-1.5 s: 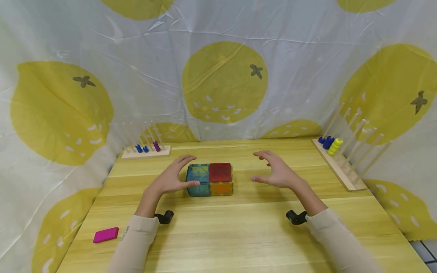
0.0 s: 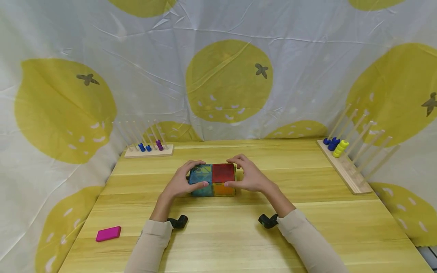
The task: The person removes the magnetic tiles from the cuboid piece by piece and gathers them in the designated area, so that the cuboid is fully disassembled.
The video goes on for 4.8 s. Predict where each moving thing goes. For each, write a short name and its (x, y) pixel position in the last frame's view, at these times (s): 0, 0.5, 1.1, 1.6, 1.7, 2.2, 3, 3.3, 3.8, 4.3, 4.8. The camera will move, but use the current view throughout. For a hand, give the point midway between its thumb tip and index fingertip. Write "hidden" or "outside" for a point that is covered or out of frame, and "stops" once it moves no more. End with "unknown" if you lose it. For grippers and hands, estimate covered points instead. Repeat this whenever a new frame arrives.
red square magnetic tile: (223, 173) (223, 173) (224, 172) (224, 172) (226, 170) (245, 159) (246, 155) stops
left hand: (201, 173) (202, 173) (201, 174) (201, 174) (201, 174) (195, 176) (196, 176) (195, 174) (190, 173) stops
right hand: (221, 173) (217, 174) (217, 175) (219, 173) (221, 170) (239, 160) (242, 157) (241, 155) (242, 156) (238, 171) (231, 178)

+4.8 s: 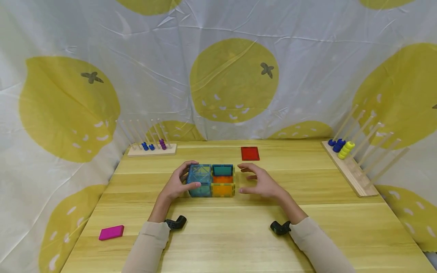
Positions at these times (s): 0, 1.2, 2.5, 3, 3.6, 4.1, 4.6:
yellow square magnetic tile: (234, 180) (235, 180) (270, 158) (270, 155) stops
right hand: (235, 178) (230, 181) (264, 159) (265, 158) (265, 154) (253, 165) (235, 180)

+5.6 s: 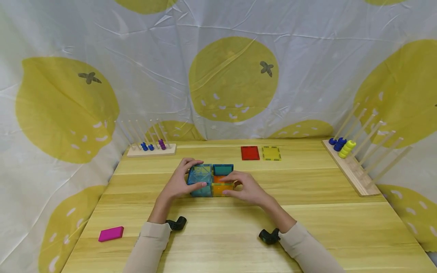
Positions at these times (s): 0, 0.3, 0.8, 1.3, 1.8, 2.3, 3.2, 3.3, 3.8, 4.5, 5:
yellow square magnetic tile: (223, 190) (223, 189) (224, 190) (242, 179) (279, 160) (299, 153) (295, 154) stops
right hand: (217, 188) (214, 188) (217, 188) (241, 174) (280, 155) (301, 148) (298, 153) (298, 151) (286, 153) (248, 164) (231, 166)

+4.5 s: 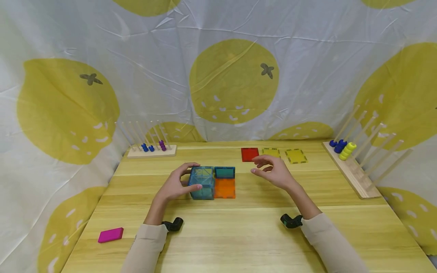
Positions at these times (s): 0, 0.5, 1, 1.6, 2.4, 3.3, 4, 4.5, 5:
teal square magnetic tile: (225, 172) (225, 172) (225, 172) (225, 172) (227, 172) (251, 170) (252, 172) stops
right hand: (248, 166) (231, 167) (226, 169) (218, 169) (218, 168) (251, 162) (254, 169) (255, 169) (249, 170)

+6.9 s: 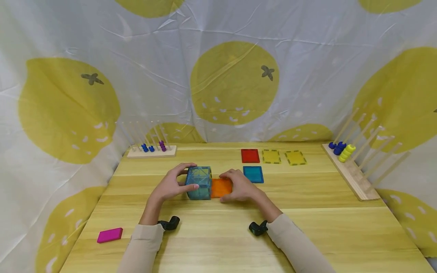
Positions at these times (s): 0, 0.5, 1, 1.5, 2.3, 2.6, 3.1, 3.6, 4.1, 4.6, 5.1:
orange square magnetic tile: (222, 188) (222, 188) (223, 190) (240, 179) (275, 177) stops
right hand: (215, 189) (214, 190) (216, 192) (233, 181) (268, 177) (272, 178) (271, 178) (258, 175) (233, 174) (214, 177) (207, 177)

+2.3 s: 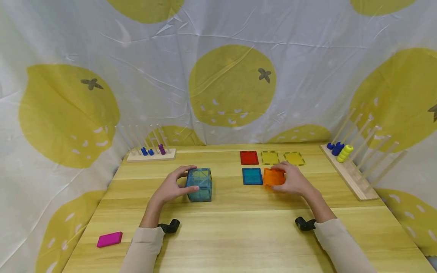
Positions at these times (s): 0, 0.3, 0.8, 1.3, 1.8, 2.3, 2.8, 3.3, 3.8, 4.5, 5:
light blue translucent square magnetic tile: (199, 177) (199, 177) (199, 177) (199, 177) (199, 177) (199, 177) (199, 177) (201, 178) (202, 178) (208, 176) (227, 172)
right hand: (267, 178) (271, 179) (270, 179) (257, 176) (232, 176) (213, 178) (206, 179) (202, 177) (201, 179) (207, 177) (227, 174)

